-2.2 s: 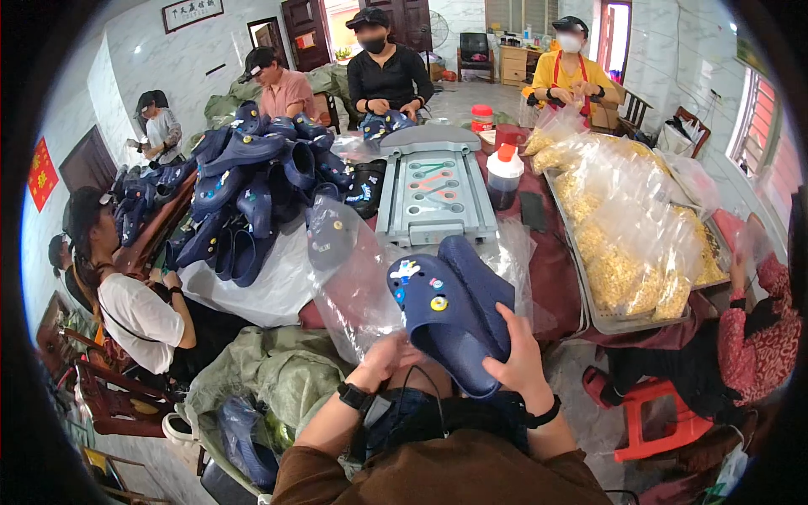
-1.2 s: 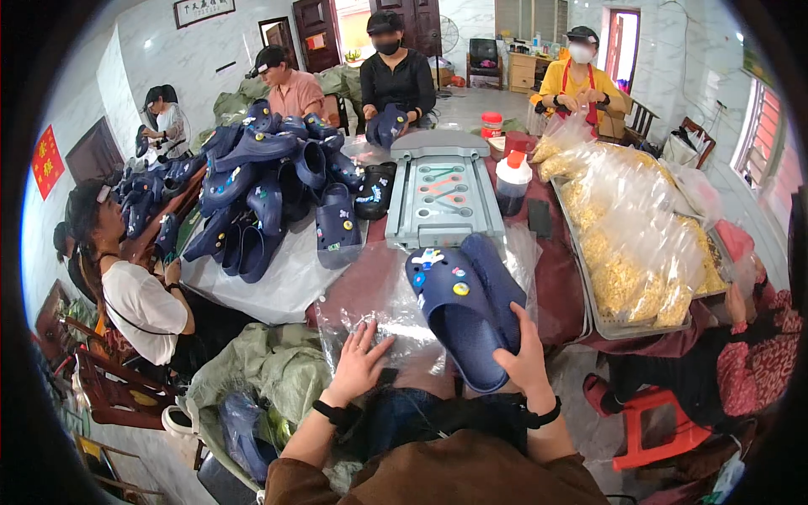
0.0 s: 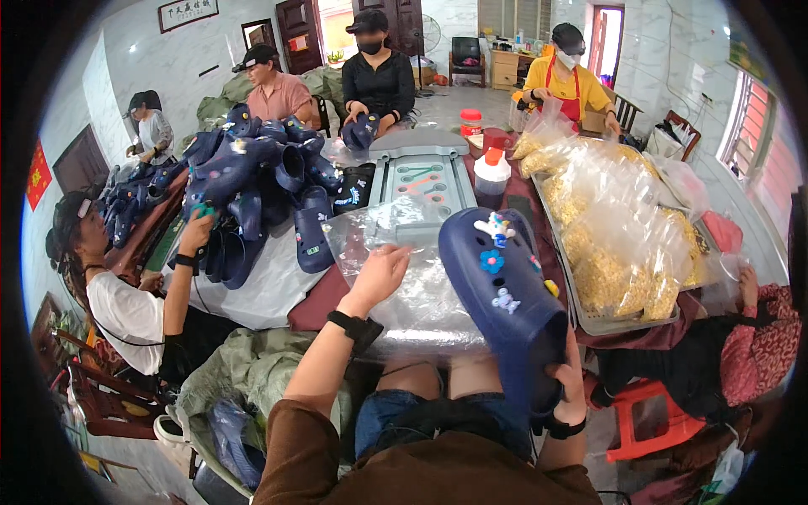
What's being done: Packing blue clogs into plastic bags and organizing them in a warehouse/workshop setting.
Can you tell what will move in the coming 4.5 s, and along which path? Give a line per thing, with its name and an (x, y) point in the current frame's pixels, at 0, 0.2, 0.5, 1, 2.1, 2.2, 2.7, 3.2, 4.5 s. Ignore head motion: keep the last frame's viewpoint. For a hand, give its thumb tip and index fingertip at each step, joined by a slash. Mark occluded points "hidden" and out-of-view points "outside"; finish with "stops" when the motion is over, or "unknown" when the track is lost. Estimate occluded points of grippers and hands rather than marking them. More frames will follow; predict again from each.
pair of navy clogs with charms: (508, 303) (482, 314) (466, 324) (452, 345) (470, 340) (471, 340) (457, 337) (449, 329) (422, 316)
clear plastic bag: (385, 246) (375, 258) (369, 260) (364, 293) (381, 249) (382, 244) (396, 247) (389, 257) (398, 270)
left hand: (407, 259)/(410, 252) (413, 284)/(412, 277) (426, 309)/(429, 278) (400, 298)/(413, 291) (405, 306)/(420, 283) (408, 308)/(421, 284) (432, 313)/(448, 287) (369, 296)/(341, 277) (383, 318)/(392, 313)
right hand: (557, 371)/(555, 311) (540, 377)/(535, 313) (524, 378)/(517, 321) (517, 386)/(512, 326) (511, 383)/(519, 328) (509, 382)/(520, 327) (492, 381)/(502, 326) (488, 375)/(500, 323) (455, 350)/(465, 321)

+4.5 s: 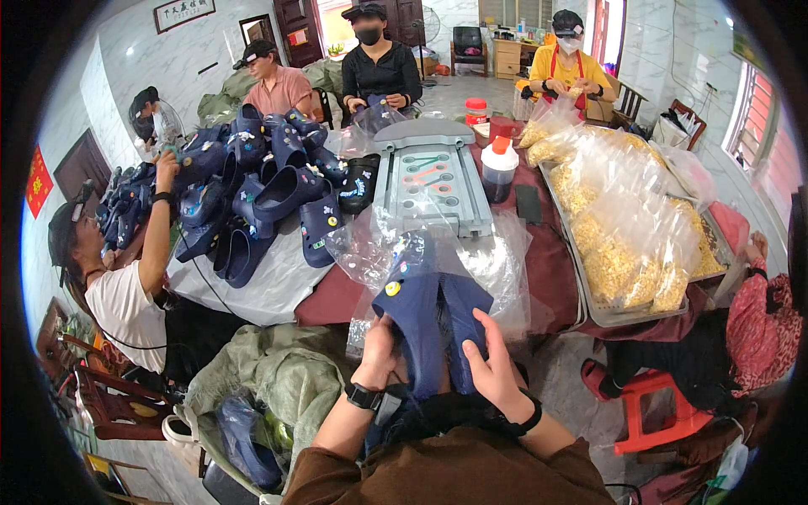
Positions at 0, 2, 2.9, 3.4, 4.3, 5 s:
pair of navy clogs with charms: (432, 309) (414, 288) (430, 281) (437, 277) (410, 282) (411, 282)
clear plastic bag: (407, 263) (409, 254) (429, 268) (432, 270) (410, 277) (410, 276)
left hand: (393, 311)/(402, 306) (429, 361)/(396, 316) (460, 344)/(418, 302) (399, 307)/(379, 283) (391, 362)/(369, 324) (419, 353)/(388, 320)
right hand: (466, 343)/(476, 313) (468, 308)/(479, 280) (464, 349)/(469, 346) (450, 368)/(421, 346) (426, 362)/(407, 345) (436, 360)/(454, 302)

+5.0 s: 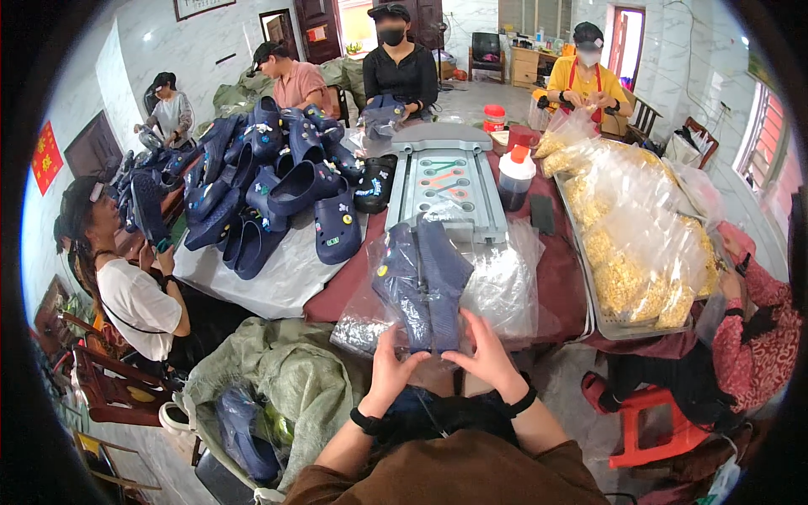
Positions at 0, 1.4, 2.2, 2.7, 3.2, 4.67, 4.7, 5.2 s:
pair of navy clogs with charms: (422, 283) (416, 283) (399, 285) (350, 296) (202, 413) (255, 386) stops
clear plastic bag: (422, 278) (416, 279) (396, 282) (355, 290) (207, 408) (252, 384) stops
left hand: (426, 354)/(396, 320) (431, 369)/(389, 329) (413, 359)/(354, 326) (335, 346)/(311, 327) (197, 443)/(153, 407) (286, 421)/(265, 397) (282, 431)/(267, 404) (403, 368)/(407, 328)
right hand: (443, 363)/(464, 306) (442, 366)/(455, 323) (431, 379)/(426, 345) (465, 336)/(472, 307) (463, 334)/(471, 305) (368, 358)/(367, 324) (370, 353)/(372, 313) (466, 333)/(477, 315)

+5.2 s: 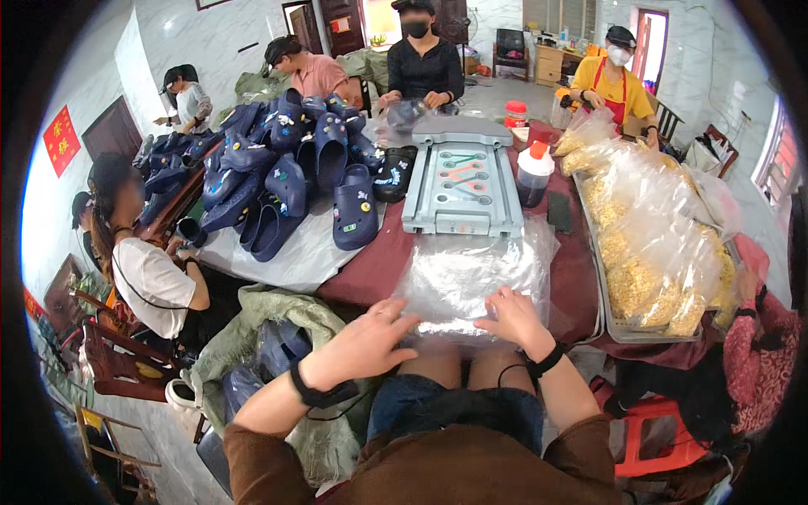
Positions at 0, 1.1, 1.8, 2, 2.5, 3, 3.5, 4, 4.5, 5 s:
navy clog with green and yellow charms: (355, 208) (355, 208) (355, 208) (355, 208) (355, 208) (355, 208) (355, 208) (385, 273) (423, 264) (432, 270)
navy clog with pale charms: (330, 150) (330, 150) (330, 150) (326, 147) (337, 159) (353, 162) (368, 167) (474, 257) (517, 279) (552, 240)
left hand: (412, 356)/(418, 317) (401, 228)/(383, 209) (347, 189)/(324, 172) (346, 187)/(305, 169) (342, 204)/(323, 193) (349, 210)/(340, 201) (344, 221)/(338, 201) (401, 253)/(426, 220) (461, 268)/(468, 231) (454, 330)/(457, 315)
right hand: (477, 327)/(490, 310) (479, 329)/(492, 294) (478, 339)/(492, 302) (477, 341)/(493, 307) (480, 340)/(496, 307) (476, 335)/(491, 302) (477, 336)/(494, 304) (475, 331)/(489, 292) (510, 307)/(523, 290) (561, 265)/(579, 243)

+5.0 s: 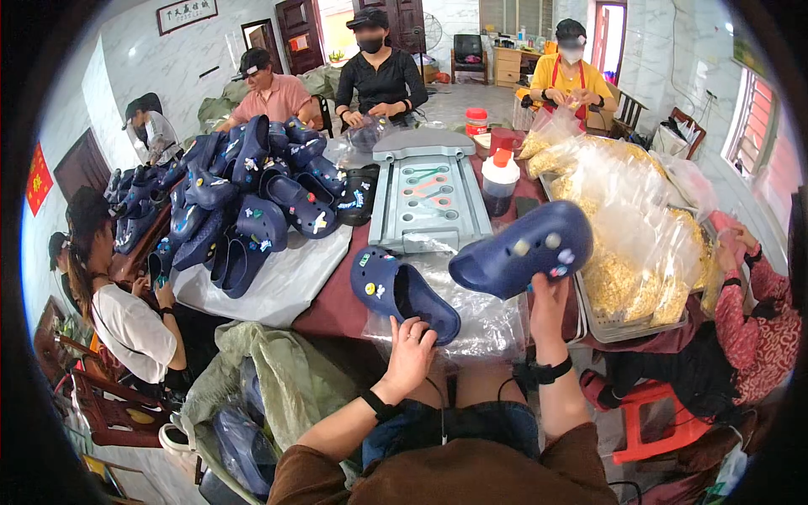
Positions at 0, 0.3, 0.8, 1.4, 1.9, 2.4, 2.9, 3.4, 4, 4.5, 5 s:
navy clog with green and yellow charms: (403, 294) (401, 295) (429, 309) (425, 299) (425, 298) (435, 288) (431, 289) (437, 285) (499, 276) (527, 300) (559, 299)
navy clog with pale charms: (523, 251) (494, 284) (480, 297) (478, 289) (480, 288) (487, 275) (472, 286) (476, 280) (524, 266) (558, 283) (525, 271)
clear plastic bag: (465, 316) (465, 316) (465, 316) (465, 316) (465, 316) (465, 316) (465, 316) (465, 316) (465, 316) (429, 304) (432, 303)
left hand: (433, 350)/(434, 335) (438, 351)/(434, 340) (439, 381)/(439, 371) (461, 350)/(443, 322) (456, 358)/(441, 321) (442, 344)/(439, 305) (448, 342)/(450, 314) (460, 336)/(463, 323) (440, 349)/(420, 308) (441, 341)/(435, 313) (439, 342)/(439, 319)
right hand: (534, 275)/(551, 249) (508, 250)/(505, 243) (490, 270)/(508, 253) (460, 337)/(471, 316) (462, 331)/(469, 313) (482, 308)/(479, 299) (459, 335)/(499, 293) (459, 348)/(492, 298) (523, 339)/(541, 301) (556, 366)/(574, 324) (579, 376)/(591, 334)

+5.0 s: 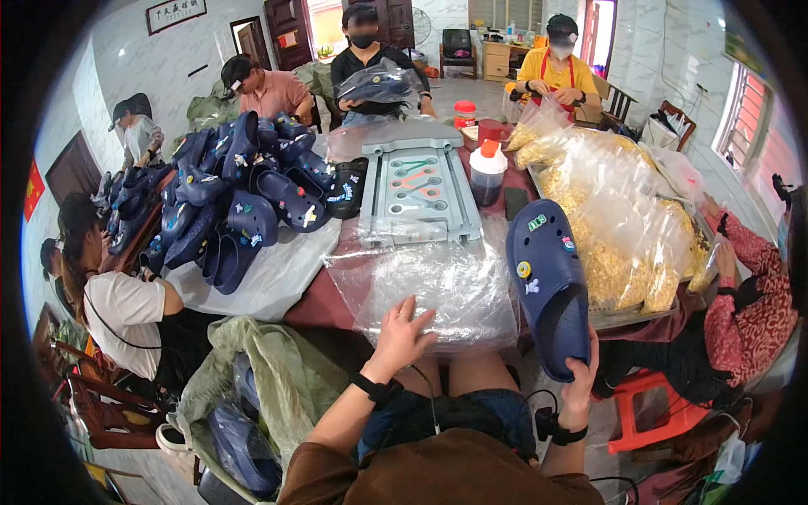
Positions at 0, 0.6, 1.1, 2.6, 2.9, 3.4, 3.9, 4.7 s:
navy clog with green and yellow charms: (549, 285) (527, 293) (521, 290) (504, 304) (488, 331) (467, 361) (479, 348) (480, 336)
navy clog with pale charms: (515, 259) hidden hidden (533, 278) (509, 292) (484, 322) (498, 313) (512, 311)
clear plastic bag: (423, 288) (415, 286) (289, 237) (409, 265) (414, 266) (431, 269) (409, 270) (452, 285)
left hand: (431, 332)/(430, 309) (398, 301)/(409, 297) (330, 280)/(335, 259) (432, 336)/(416, 305) (423, 331)/(419, 307) (414, 301)/(418, 289) (410, 298)/(417, 280) (451, 315)/(462, 287)
right hand: (571, 363)/(583, 321) (559, 368)/(569, 323) (555, 370)/(566, 322) (558, 370)/(568, 324) (559, 380)/(559, 332) (549, 394)/(535, 351) (547, 386)/(545, 345) (530, 374)/(536, 334)

